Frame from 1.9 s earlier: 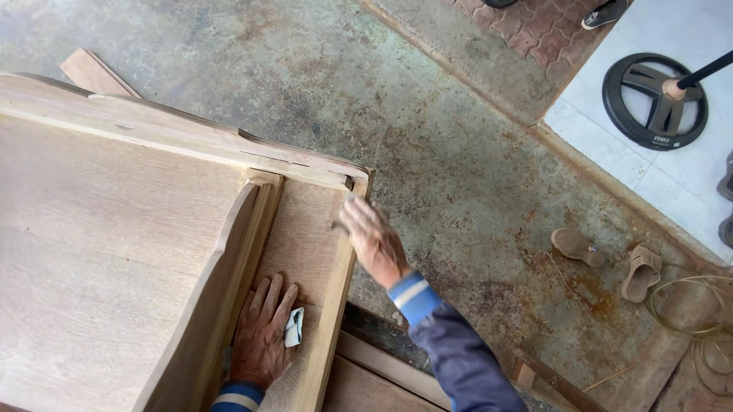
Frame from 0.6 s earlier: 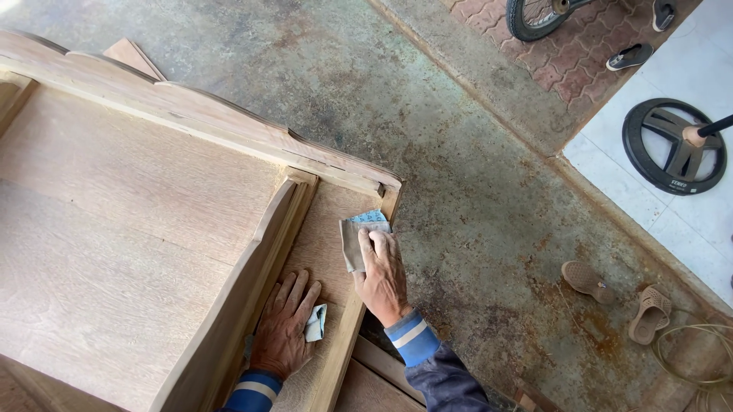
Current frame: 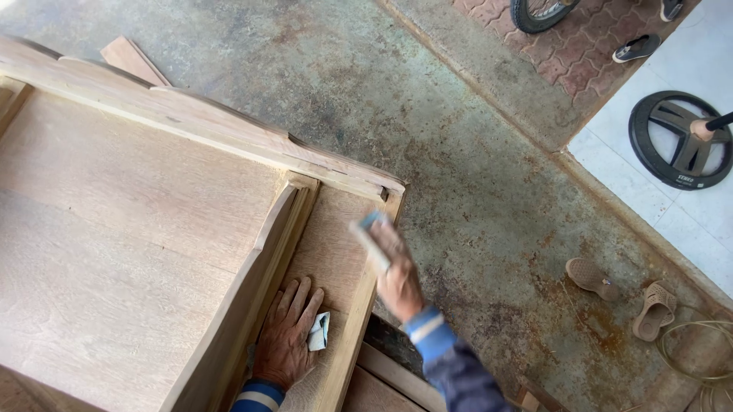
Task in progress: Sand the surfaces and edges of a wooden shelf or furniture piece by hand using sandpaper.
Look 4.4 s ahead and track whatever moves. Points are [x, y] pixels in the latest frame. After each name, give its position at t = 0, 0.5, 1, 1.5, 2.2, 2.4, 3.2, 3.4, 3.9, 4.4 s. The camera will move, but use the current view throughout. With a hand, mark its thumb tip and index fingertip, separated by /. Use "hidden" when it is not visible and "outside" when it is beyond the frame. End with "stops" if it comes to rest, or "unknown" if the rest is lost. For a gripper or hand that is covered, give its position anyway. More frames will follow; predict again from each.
grey sandpaper with blue backing: [370, 237] [355, 303] [397, 270] [403, 240] [408, 232] [390, 290] [390, 299] [364, 402] outside outside
right hand: [372, 254]/[355, 235] [358, 314]/[352, 293] [393, 269]/[397, 251] [397, 235]/[396, 232] [401, 241]/[400, 224] [391, 290]/[382, 273] [381, 324]/[373, 307] outside/[360, 384] outside/[343, 410] [341, 410]/[353, 381]

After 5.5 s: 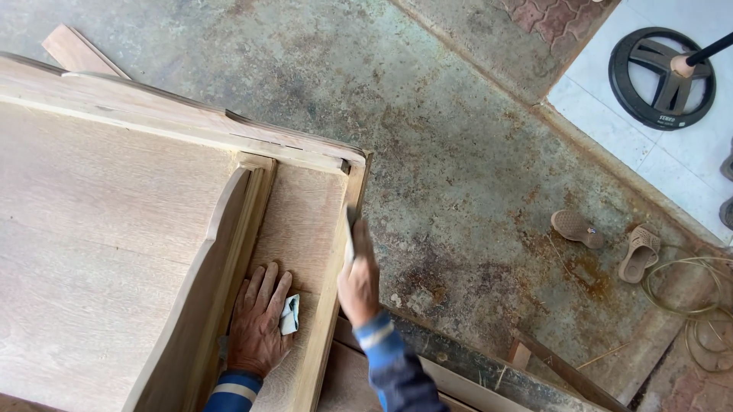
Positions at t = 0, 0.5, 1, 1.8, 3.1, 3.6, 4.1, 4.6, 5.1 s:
grey sandpaper with blue backing: [350, 232] [353, 194] [347, 222] [306, 395] [362, 248] [358, 291] [350, 346] [351, 331] [309, 391]
folded white-green sandpaper: [290, 315] [289, 316] [289, 316] [290, 311] [289, 311] [296, 315] [299, 352] [336, 376] [287, 350]
left hand: [289, 315]/[286, 270] [288, 313]/[286, 270] [289, 313]/[286, 268] [288, 310]/[288, 272] [284, 312]/[285, 273] [311, 318]/[320, 304] [330, 358]/[329, 338] [343, 377]/[334, 360] [301, 362]/[328, 326]
right hand: [355, 255]/[358, 225] [361, 225]/[361, 191] [356, 243]/[350, 207] [309, 408]/[303, 373] [363, 259]/[358, 241] [371, 299]/[363, 285] [357, 344]/[360, 306] [360, 335]/[365, 349] [382, 323]/[372, 320]

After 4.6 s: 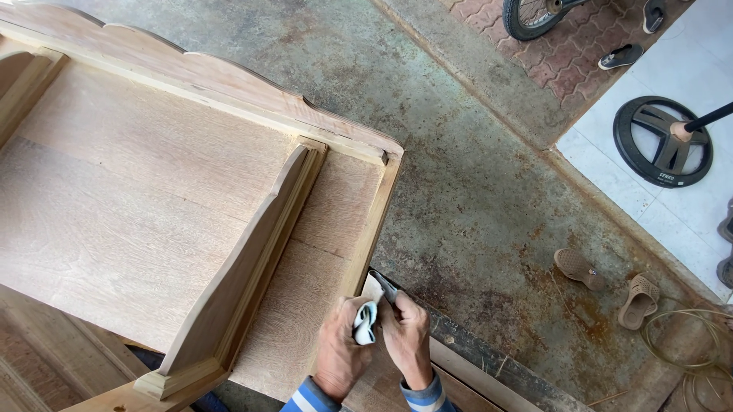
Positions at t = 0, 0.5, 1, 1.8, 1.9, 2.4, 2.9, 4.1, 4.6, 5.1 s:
grey sandpaper with blue backing: [379, 291] [344, 326] [353, 324] [390, 308] [384, 283] [398, 211] [395, 201] [400, 197] [407, 182] [402, 197]
folded white-green sandpaper: [365, 322] [328, 290] [347, 305] hidden hidden hidden hidden hidden hidden hidden
small beige sandpaper piece: hidden [392, 296] [374, 304] [303, 284] [316, 283] [316, 292] stops
left hand: [370, 326]/[366, 305] [342, 297]/[363, 279] [300, 294]/[351, 281] [306, 289]/[315, 271] [305, 280]/[312, 257] [306, 304]/[324, 253] stops
right hand: [384, 300]/[387, 314] [401, 299]/[391, 297] [358, 333]/[362, 306] [388, 305]/[382, 303] [382, 281]/[377, 282] [392, 218]/[397, 218] [389, 204]/[392, 210] [393, 192]/[394, 198] [399, 181]/[399, 181] [393, 192]/[395, 195]

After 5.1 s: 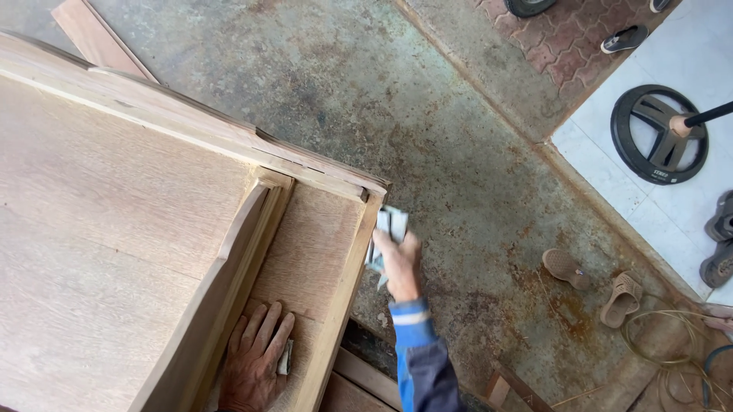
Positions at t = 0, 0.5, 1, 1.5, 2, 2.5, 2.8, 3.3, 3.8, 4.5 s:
grey sandpaper with blue backing: [388, 235] [391, 233] [363, 312] [354, 336] outside [342, 407] [338, 404] [352, 362] [358, 334] [394, 228]
left hand: [282, 368]/[295, 306] [284, 369]/[295, 305] [278, 366]/[296, 309] [281, 362]/[296, 315] [284, 361]/[298, 313] [286, 351]/[296, 317] [287, 349]/[297, 315] [287, 356]/[298, 316] [284, 369]/[298, 312] [285, 371]/[296, 310]
right hand: [378, 230]/[380, 230] [383, 224]/[386, 222] [359, 302]/[361, 295] [352, 324]/[354, 318] [329, 408]/[330, 398] [332, 409]/[329, 397] [329, 406]/[328, 399] [343, 367]/[346, 355] [353, 324]/[354, 320] [387, 237]/[391, 226]

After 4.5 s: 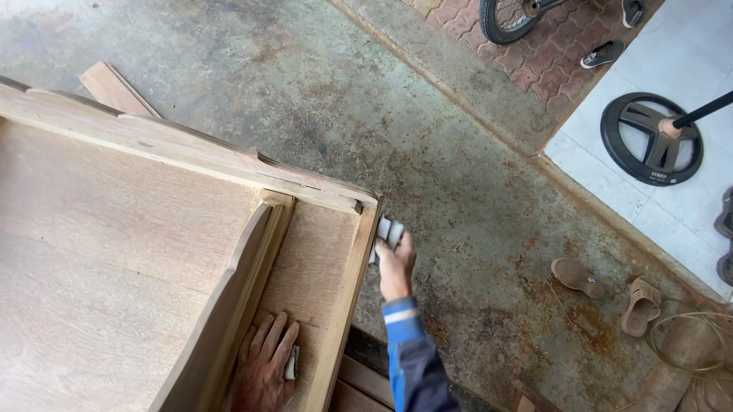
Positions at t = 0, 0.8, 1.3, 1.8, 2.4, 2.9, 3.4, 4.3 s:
grey sandpaper with blue backing: [387, 236] [367, 271] [366, 245] [365, 236] [343, 278] [368, 231] [374, 255] hidden
right hand: [380, 244]/[384, 235] [357, 283]/[379, 264] [358, 257]/[383, 239] [357, 252]/[380, 232] [340, 291]/[358, 261] [361, 245]/[385, 222] [371, 255]/[383, 239] [374, 235]/[372, 225]

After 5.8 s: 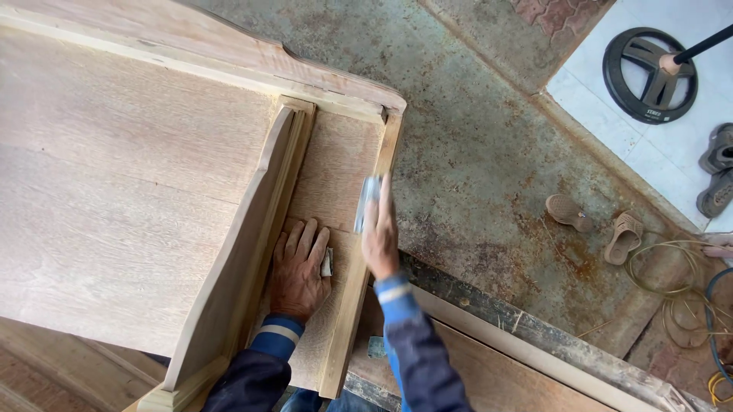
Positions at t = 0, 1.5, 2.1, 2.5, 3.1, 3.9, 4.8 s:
grey sandpaper with blue backing: [368, 201] [362, 265] [350, 332] [366, 267] [381, 204] [395, 191] [405, 138]
left hand: [323, 269]/[326, 228] [326, 270]/[334, 228] [326, 271]/[335, 228] [324, 279]/[335, 233] [315, 283]/[331, 228] stops
right hand: [372, 208]/[386, 181] [366, 280]/[383, 250] [358, 337]/[372, 301] [369, 282]/[380, 253] [385, 206]/[405, 186] [391, 201]/[391, 203] [399, 146]/[399, 148]

